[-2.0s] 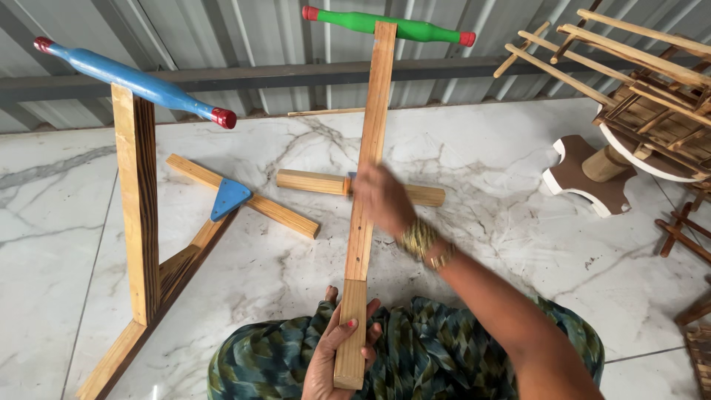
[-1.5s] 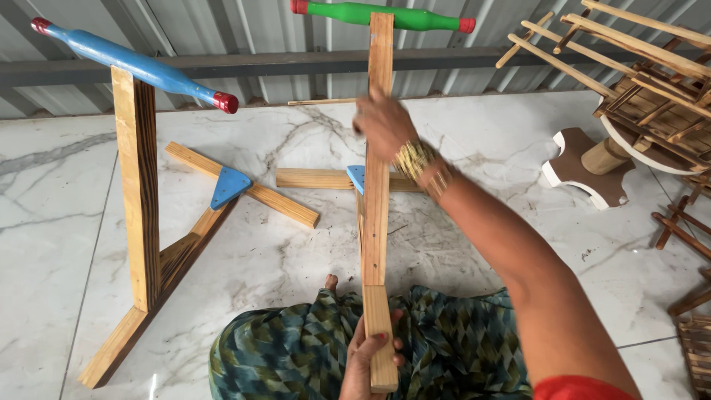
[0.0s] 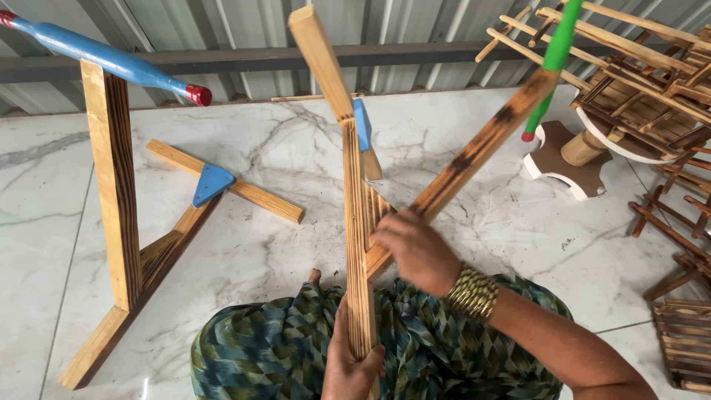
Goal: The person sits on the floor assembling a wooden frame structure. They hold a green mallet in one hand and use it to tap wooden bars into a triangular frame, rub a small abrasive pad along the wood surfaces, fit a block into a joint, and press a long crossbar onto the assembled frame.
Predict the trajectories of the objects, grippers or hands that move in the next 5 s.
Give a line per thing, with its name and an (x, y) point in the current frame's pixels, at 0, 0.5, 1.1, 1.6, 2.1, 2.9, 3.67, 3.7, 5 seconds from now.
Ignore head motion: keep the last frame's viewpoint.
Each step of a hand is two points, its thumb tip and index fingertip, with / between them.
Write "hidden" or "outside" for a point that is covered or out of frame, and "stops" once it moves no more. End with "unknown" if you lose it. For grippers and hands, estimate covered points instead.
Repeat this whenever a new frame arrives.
wooden walker frame with green handle: (372, 217) (389, 223) (382, 233) (383, 220) (389, 221) (364, 210) (366, 203) (365, 202) (351, 218)
small orange-brown rubbing pad: hidden (356, 155) (389, 205) (471, 144) hidden hidden (331, 321) (331, 316) (416, 108)
left hand: (377, 348)/(348, 291) (386, 346)/(356, 284) (383, 345)/(355, 285) (376, 339)/(348, 283) (380, 343)/(354, 286) (330, 297)/(334, 270) (292, 310)/(333, 272) (291, 309)/(331, 272) (351, 323)/(325, 296)
right hand: (392, 242)/(379, 240) (359, 162)/(356, 162) (402, 219)/(391, 220) (480, 148)/(475, 145) (386, 283)/(368, 281) (384, 232)/(375, 225) (354, 336)/(340, 328) (356, 331)/(342, 323) (426, 115)/(421, 111)

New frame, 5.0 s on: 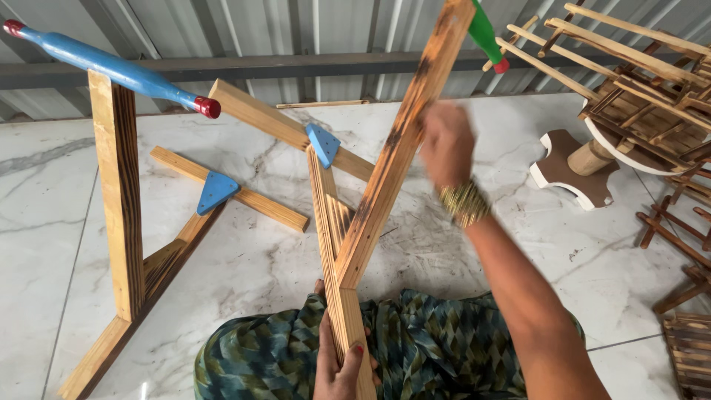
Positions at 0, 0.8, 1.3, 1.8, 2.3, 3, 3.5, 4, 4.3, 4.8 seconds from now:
wooden walker frame with green handle: (355, 228) (400, 230) (407, 261) (410, 269) (406, 276) (396, 272) (398, 261) (410, 263) (403, 263) (407, 282)
small orange-brown rubbing pad: (423, 118) (470, 142) (488, 182) (318, 110) (362, 141) (349, 124) (344, 101) (358, 118) (363, 133) (371, 158)
left hand: (356, 335)/(329, 307) (365, 268)/(333, 227) (293, 134)/(268, 119) (340, 121)/(311, 92) (335, 111)/(333, 108) (329, 107)/(317, 93) (322, 111)/(298, 98) (329, 108)/(317, 100) (335, 114)/(312, 101) (331, 115)/(307, 102)
right hand: (433, 125)/(428, 121) (446, 150)/(463, 140) (478, 185)/(484, 182) (336, 107)/(328, 91) (348, 135)/(357, 127) (353, 113)/(345, 104) (337, 94)/(337, 82) (355, 108)/(349, 106) (368, 139)/(360, 137) (370, 179)/(366, 178)

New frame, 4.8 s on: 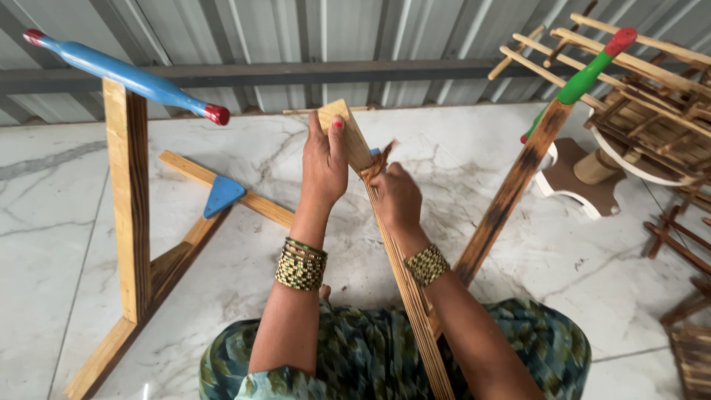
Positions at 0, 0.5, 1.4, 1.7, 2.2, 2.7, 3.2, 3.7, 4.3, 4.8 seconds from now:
wooden walker frame with green handle: (411, 289) (420, 281) (421, 265) (427, 279) (418, 277) stops
small orange-brown rubbing pad: (377, 164) (374, 165) (398, 266) (388, 213) (371, 178) (385, 198) (376, 167) (368, 139) (394, 199) (394, 189)
left hand: (337, 122)/(313, 109) (343, 114)/(322, 103) (340, 118)/(321, 104) (349, 114)/(339, 108) (329, 121)/(306, 109) (330, 119)/(319, 107) (366, 147)/(336, 107) (353, 146)/(325, 114) (353, 146)/(327, 116) (344, 151)/(318, 124)
right hand: (375, 185)/(371, 185) (386, 153)/(377, 148) (401, 302)/(398, 306) (410, 196)/(403, 195) (374, 164)/(376, 146) (384, 189)/(380, 188) (319, 115)/(301, 103) (368, 131)/(357, 122) (402, 192)/(397, 190) (364, 150)/(361, 151)

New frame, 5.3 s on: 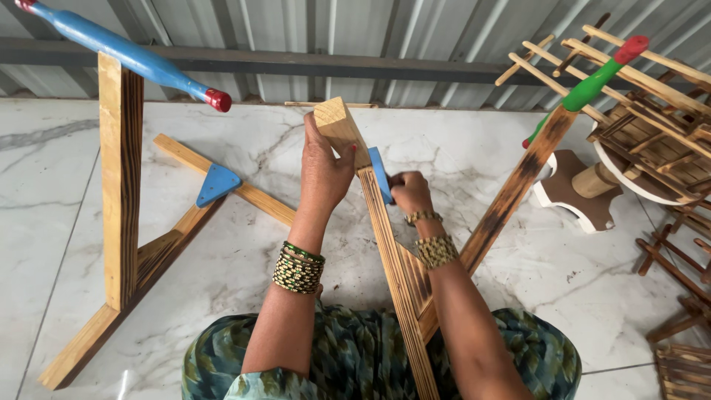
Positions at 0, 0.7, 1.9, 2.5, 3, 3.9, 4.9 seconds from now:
wooden walker frame with green handle: (412, 278) (409, 281) (400, 290) (402, 299) (408, 287) (408, 279) (411, 287)
small orange-brown rubbing pad: (393, 182) (511, 163) (372, 219) (376, 227) (366, 212) (349, 186) (365, 216)
left hand: (352, 144)/(325, 114) (343, 139)/(308, 118) (328, 141)/(290, 122) (351, 136)/(303, 115) (350, 134)/(301, 112) (349, 135)/(303, 115) (363, 133)/(322, 109)
right hand: (393, 189)/(386, 187) (525, 165)/(523, 156) (374, 215)/(377, 219) (382, 224)/(381, 228) (364, 209)/(362, 216) (354, 181)/(354, 178) (376, 223)/(379, 230)

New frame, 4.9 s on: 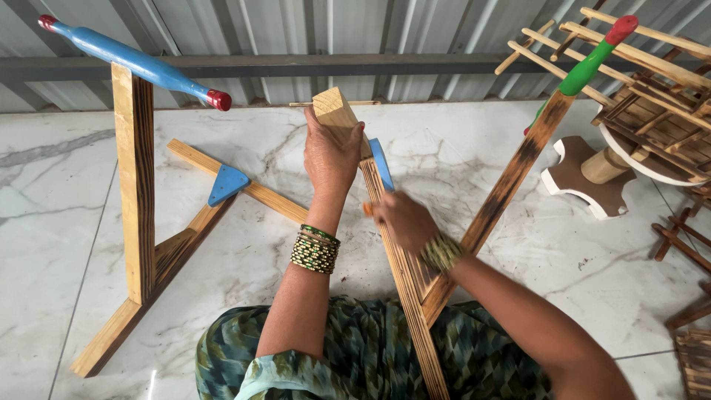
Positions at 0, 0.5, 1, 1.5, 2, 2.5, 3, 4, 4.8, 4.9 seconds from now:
small orange-brown rubbing pad: (370, 209) (373, 204) (377, 143) (375, 138) (372, 141) (348, 100) (371, 142) (389, 213) (421, 290) (423, 295)
left hand: (362, 127)/(321, 106) (371, 124)/(331, 102) (364, 130)/(317, 104) (337, 100)/(339, 102) (342, 91)/(354, 86) (317, 97)/(340, 90) (346, 97)/(338, 101) (319, 108)/(319, 108) (343, 97)/(337, 99) (352, 94)/(343, 94)
right hand: (381, 216)/(384, 222) (385, 212)/(376, 211) (380, 137)/(376, 130) (376, 141)/(373, 138) (364, 146)/(366, 143) (364, 98)/(354, 87) (379, 137)/(371, 139) (394, 217)/(395, 214) (428, 277)/(429, 277) (430, 283)/(424, 279)

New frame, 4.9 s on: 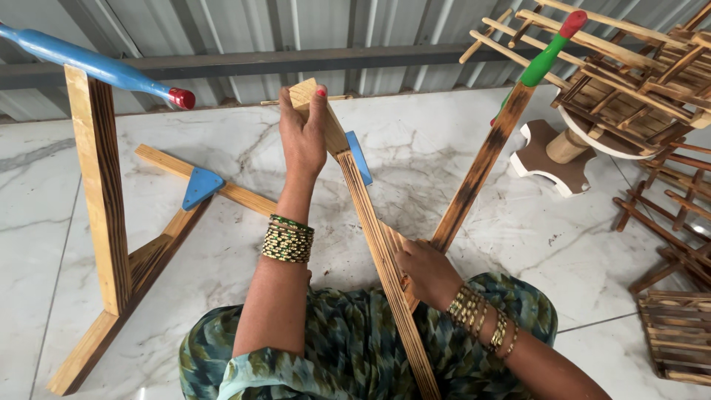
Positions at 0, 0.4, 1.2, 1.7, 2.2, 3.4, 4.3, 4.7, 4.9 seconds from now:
wooden walker frame with green handle: (388, 256) (391, 271) (394, 255) (395, 255) (390, 254) (389, 255) (371, 245) (363, 182) (377, 167)
small orange-brown rubbing pad: (404, 280) (374, 226) (440, 225) (456, 184) (405, 263) (443, 200) (417, 150) (388, 64) hidden
left hand: (319, 87)/(311, 88) (306, 87)/(289, 83) (306, 90)/(296, 91) (309, 89)/(302, 91) (301, 89)/(297, 94) (277, 100)/(274, 101) (208, 146)/(219, 140) (167, 125)/(185, 104) (184, 145)/(219, 132)
right hand: (411, 268)/(405, 265) (379, 229)/(371, 214) (452, 231)/(439, 219) (463, 182)/(460, 173) (409, 287)/(401, 276) (459, 206)/(448, 191) (428, 124)/(426, 131) (393, 42)/(398, 48) (398, 49)/(403, 52)

